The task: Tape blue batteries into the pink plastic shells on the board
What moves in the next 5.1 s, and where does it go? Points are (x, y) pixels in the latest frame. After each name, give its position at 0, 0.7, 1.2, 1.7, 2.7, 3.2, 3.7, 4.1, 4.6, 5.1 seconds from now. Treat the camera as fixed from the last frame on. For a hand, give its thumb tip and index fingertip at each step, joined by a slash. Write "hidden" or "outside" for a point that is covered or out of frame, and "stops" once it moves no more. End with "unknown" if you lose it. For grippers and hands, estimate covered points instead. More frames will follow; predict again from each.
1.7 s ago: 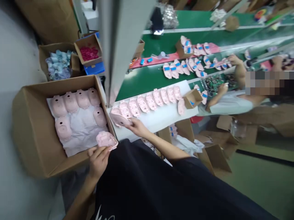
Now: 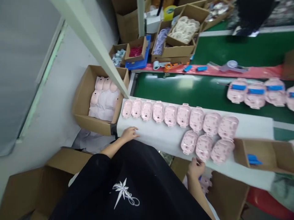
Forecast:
pink plastic shell: (95, 98) (98, 97) (93, 98) (151, 133) (164, 136) (163, 131) stops
pink plastic shell: (116, 100) (116, 100) (114, 102) (173, 139) (176, 136) stops
pink plastic shell: (107, 84) (107, 84) (107, 84) (107, 84) (107, 84) (107, 84) (108, 82) (93, 96) (139, 130) (141, 128)
pink plastic shell: (113, 86) (113, 86) (113, 86) (113, 86) (113, 86) (113, 86) (116, 85) (114, 110) (155, 135) (153, 132)
left hand: (140, 136)/(135, 137) (103, 93)/(100, 91) (93, 96)/(93, 93) (147, 142)/(152, 145) (132, 134)/(131, 136) (107, 87)/(107, 86) (111, 80)/(108, 76) (97, 102)/(97, 97) (134, 136)/(139, 138) (136, 135)/(141, 137)
right hand: (194, 155)/(193, 156) (112, 107)/(113, 105) (110, 101)/(114, 99) (170, 148)/(169, 144) (159, 143)/(160, 140) (111, 98)/(111, 95) (115, 86)/(119, 86) (117, 111)/(118, 113) (158, 138)/(158, 138) (157, 136)/(157, 135)

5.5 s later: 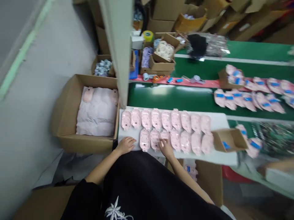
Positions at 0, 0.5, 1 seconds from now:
pink plastic shell: (88, 95) (89, 92) (117, 124)
pink plastic shell: (155, 139) (150, 133) (150, 133)
left hand: (133, 142)/(135, 140) (91, 86)/(88, 86) (121, 135)/(125, 137)
right hand: (159, 141)/(158, 140) (129, 144)/(132, 151) (137, 138)/(133, 145)

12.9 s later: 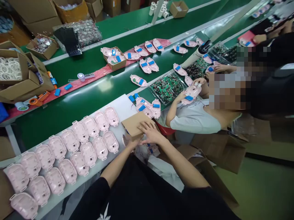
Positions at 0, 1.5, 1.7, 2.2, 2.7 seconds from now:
pink plastic shell: (111, 141) (123, 135) (121, 134) (122, 137) (121, 137)

